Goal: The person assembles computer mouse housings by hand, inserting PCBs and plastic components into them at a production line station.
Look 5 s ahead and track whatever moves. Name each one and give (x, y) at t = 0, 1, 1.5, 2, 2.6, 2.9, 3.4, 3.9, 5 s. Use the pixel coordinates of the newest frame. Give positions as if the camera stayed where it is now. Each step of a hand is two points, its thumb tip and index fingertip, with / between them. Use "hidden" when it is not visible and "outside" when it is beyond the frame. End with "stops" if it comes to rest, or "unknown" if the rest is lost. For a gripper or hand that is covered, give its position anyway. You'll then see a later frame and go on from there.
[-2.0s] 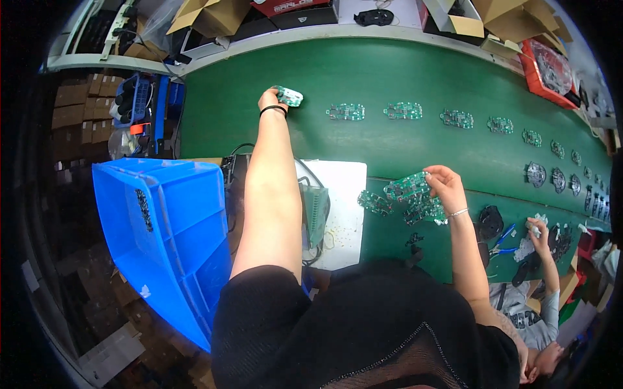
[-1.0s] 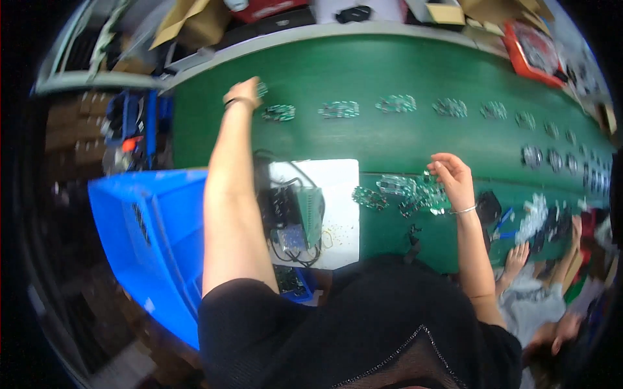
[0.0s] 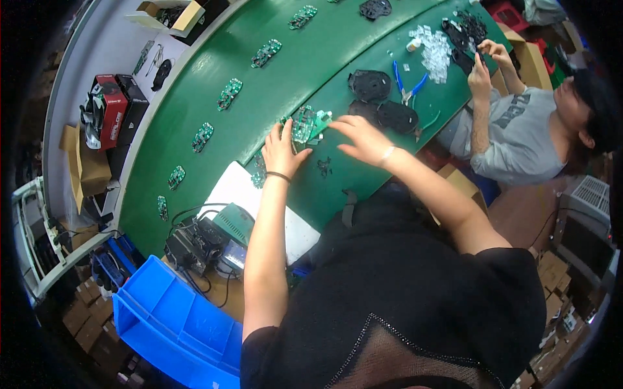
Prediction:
black mouse housing: hidden hidden hidden hidden (414, 223) (321, 205) (308, 219) (286, 235) (284, 207)
black mouse housing: hidden hidden hidden hidden (451, 255) (330, 224) (270, 194) (264, 192) (264, 192)
black mouse housing: hidden hidden hidden hidden (438, 229) (312, 215) (282, 210) (287, 212) (302, 195)
left hand: (310, 154)/(292, 121) (350, 210)/(355, 202) (377, 217)/(381, 210) (388, 223)/(393, 215) (391, 227)/(390, 209) (319, 205)/(305, 193) (304, 225)/(303, 221) (279, 242)/(287, 227) (277, 210)/(275, 189)
right hand: (346, 147)/(336, 125) (430, 250)/(435, 246) (442, 245)/(454, 231) (451, 253)/(456, 251) (435, 235)/(447, 210) (334, 200)/(320, 174) (290, 192)/(291, 195) (295, 200)/(309, 180) (334, 161)/(335, 157)

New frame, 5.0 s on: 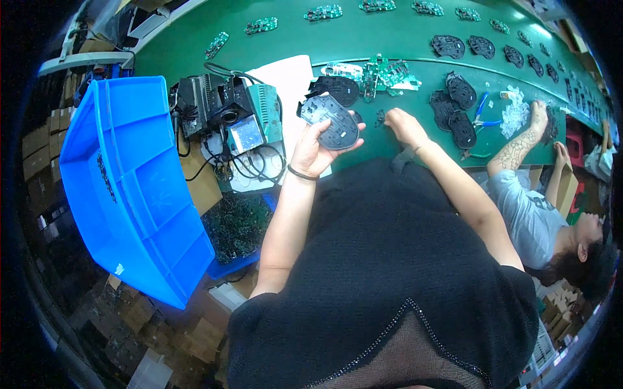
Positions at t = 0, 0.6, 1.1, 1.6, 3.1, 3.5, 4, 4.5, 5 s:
black mouse housing: (330, 122) (351, 95) (375, 92) (375, 96) (387, 94) (454, 96) (470, 101) stops
black mouse housing: (336, 89) (336, 89) (336, 89) (336, 89) (336, 89) (336, 89) (333, 92) (336, 87) (370, 116)
left hand: (324, 118)/(332, 101) (337, 110)/(334, 89) (364, 106)/(361, 85) (376, 119)/(373, 91) (379, 124)/(375, 99) (343, 106)/(337, 97) (316, 91)/(309, 80) (323, 98)/(327, 88) (346, 110)/(359, 97)
right hand: (385, 123)/(388, 120) (442, 103)/(440, 104) (412, 111)/(410, 109) (391, 115)/(390, 112) (382, 109)/(382, 92) (455, 100)/(459, 90) (409, 108)/(409, 105) (389, 107)/(389, 105) (381, 89)/(380, 87)

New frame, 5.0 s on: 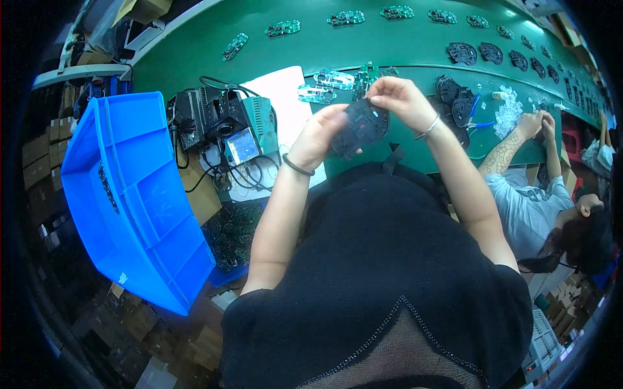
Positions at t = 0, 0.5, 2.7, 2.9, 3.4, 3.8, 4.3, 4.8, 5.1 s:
black mouse housing: (359, 127) (330, 98) (439, 97) (460, 106) stops
black mouse housing: (338, 131) (338, 131) (338, 131) (338, 131) (327, 124) (318, 120) (322, 121) (339, 101) (322, 92)
left hand: (338, 121)/(350, 106) (343, 106)/(351, 92) (333, 121)/(329, 113) (328, 142)/(321, 117) (324, 138)/(314, 113) (291, 111)/(330, 111) (294, 108)/(333, 111) (292, 98)/(335, 97) (325, 97)/(333, 86)
right hand: (372, 97)/(371, 95) (372, 94)/(372, 94) (433, 99)/(440, 87) (468, 107)/(476, 99) (378, 126)/(378, 121) (380, 124)/(378, 121) (380, 120)/(378, 117) (358, 95)/(356, 92) (367, 92)/(367, 88)

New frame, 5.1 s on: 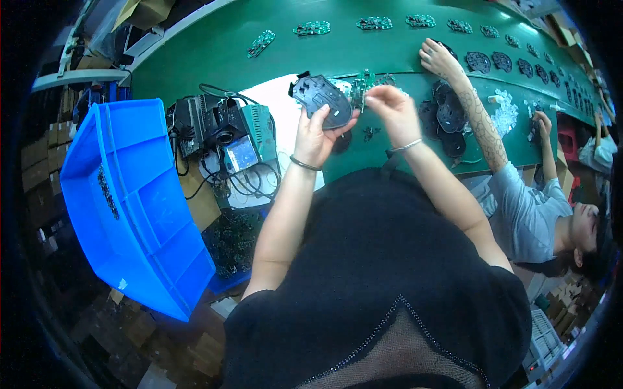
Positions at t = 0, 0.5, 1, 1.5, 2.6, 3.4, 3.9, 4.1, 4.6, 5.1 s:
black mouse housing: (322, 100) (334, 108) (338, 110) (340, 108) (375, 106) (447, 105) stops
black mouse housing: (342, 142) (342, 142) (342, 142) (342, 142) (342, 142) (314, 127) (328, 123) (332, 121) (351, 133) (322, 96)
left hand: (325, 105)/(333, 93) (346, 129)/(346, 111) (351, 130)/(349, 115) (354, 131)/(349, 115) (344, 130)/(338, 120) (316, 131)/(315, 123) (325, 128)/(326, 111) (329, 130)/(331, 112) (326, 120)/(343, 115) (318, 104)/(330, 93)
right hand: (366, 100)/(366, 96) (365, 117)/(363, 113) (361, 123)/(362, 119) (357, 121)/(364, 102) (385, 113)/(388, 103) (460, 106)/(460, 91) (379, 129)/(379, 128) (380, 127)/(380, 125) (360, 105)/(356, 103) (373, 94)/(372, 91)

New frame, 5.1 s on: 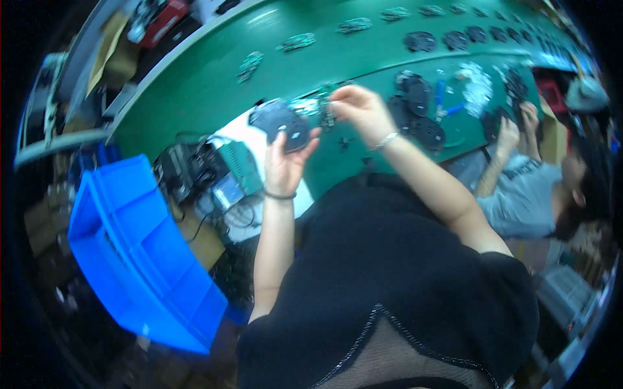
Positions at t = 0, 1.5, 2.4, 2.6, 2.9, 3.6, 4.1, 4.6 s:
green circuit board: (280, 126) (280, 126) (280, 126) (280, 126) (280, 126) (293, 128) (215, 102) (214, 102)
green circuit board: (306, 106) (306, 106) (306, 106) (306, 106) (306, 106) (291, 110) (280, 111) (234, 81)
black mouse housing: (280, 124) (307, 126) (309, 124) (314, 124) (396, 97) (413, 92) stops
left hand: (282, 131)/(291, 117) (327, 147)/(318, 129) (326, 147)/(317, 130) (330, 145)/(322, 129) (307, 137)/(299, 129) (287, 141)/(281, 119) (213, 95)/(204, 110) (206, 95)/(194, 117)
right hand: (330, 107)/(329, 104) (331, 134)/(334, 121) (325, 137)/(325, 125) (328, 135)/(329, 126) (399, 103)/(402, 91) (312, 110)/(301, 96) (300, 117)/(284, 103) (255, 82)/(239, 74)

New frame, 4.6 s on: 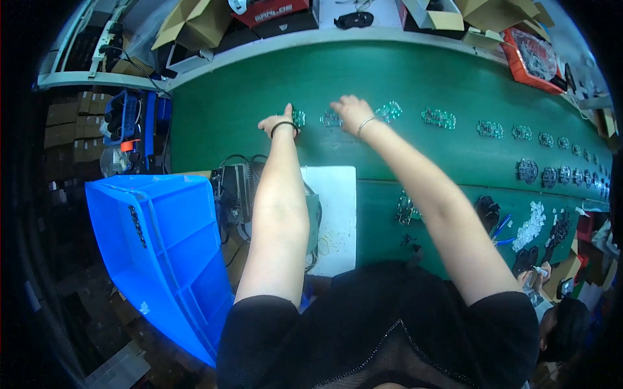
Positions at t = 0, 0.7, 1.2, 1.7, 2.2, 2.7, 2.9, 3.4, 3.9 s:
green circuit board: (332, 119) (360, 120) stops
bunch of black mouse housings: hidden hidden hidden hidden (415, 344) (412, 339) (408, 344) (402, 357) (402, 315)
left hand: (290, 106)/(268, 124) (411, 205)/(406, 180) (408, 253)/(409, 249) (395, 259)/(393, 257) (394, 278)/(394, 276) (394, 284)/(393, 282) (398, 287)/(397, 284) (407, 309)/(406, 308) (403, 286)/(416, 277)
right hand: (350, 124)/(336, 107) (420, 228)/(419, 218) (425, 295)/(422, 291) (380, 334)/(383, 337) (399, 344)/(419, 339) (405, 341)/(418, 340) (399, 342)/(405, 348) (392, 357)/(397, 358) (395, 322)/(412, 297)

